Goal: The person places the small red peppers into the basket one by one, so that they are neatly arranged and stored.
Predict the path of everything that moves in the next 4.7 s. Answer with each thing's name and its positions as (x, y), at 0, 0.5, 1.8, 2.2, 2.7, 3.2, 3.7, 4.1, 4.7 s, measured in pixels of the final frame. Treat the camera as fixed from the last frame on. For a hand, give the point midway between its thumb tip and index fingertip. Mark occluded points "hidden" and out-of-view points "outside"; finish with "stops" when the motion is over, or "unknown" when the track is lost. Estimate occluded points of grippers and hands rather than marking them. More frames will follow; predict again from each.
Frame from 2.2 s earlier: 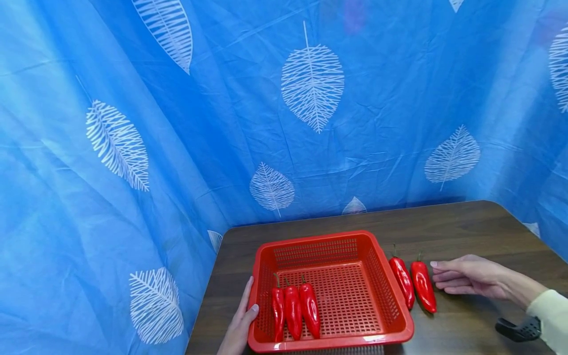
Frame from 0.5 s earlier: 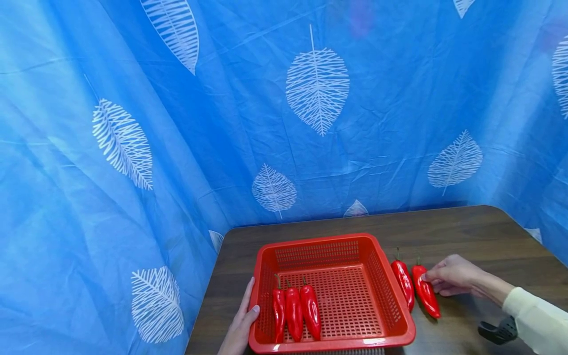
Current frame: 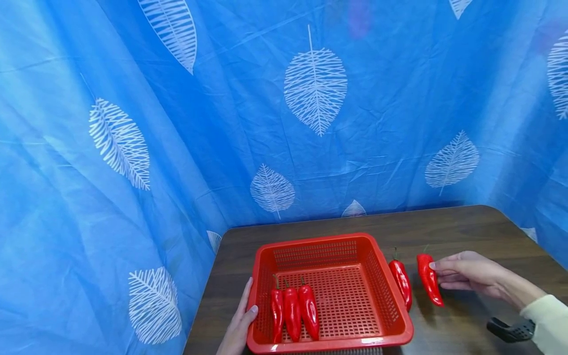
small red pepper: (430, 278) (421, 269) (332, 281) (327, 289) (329, 297) (329, 305) (325, 309) stops
right hand: (434, 270) (432, 258) (335, 268) (330, 278) (332, 289) (333, 297) (330, 300) (328, 301) (328, 293)

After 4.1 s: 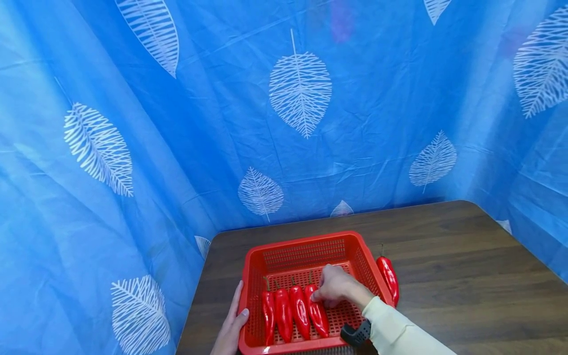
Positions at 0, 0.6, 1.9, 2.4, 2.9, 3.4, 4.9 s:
right hand: (319, 302) (319, 294) (407, 257) (426, 266) (423, 267) (407, 269) (397, 265)

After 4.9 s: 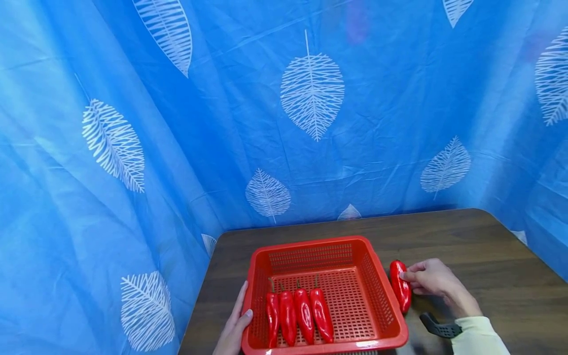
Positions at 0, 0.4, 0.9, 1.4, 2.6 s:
small red pepper: (400, 285) (407, 270) (394, 262) (355, 275) (338, 310)
right hand: (406, 277) (415, 260) (402, 250) (360, 265) (340, 301)

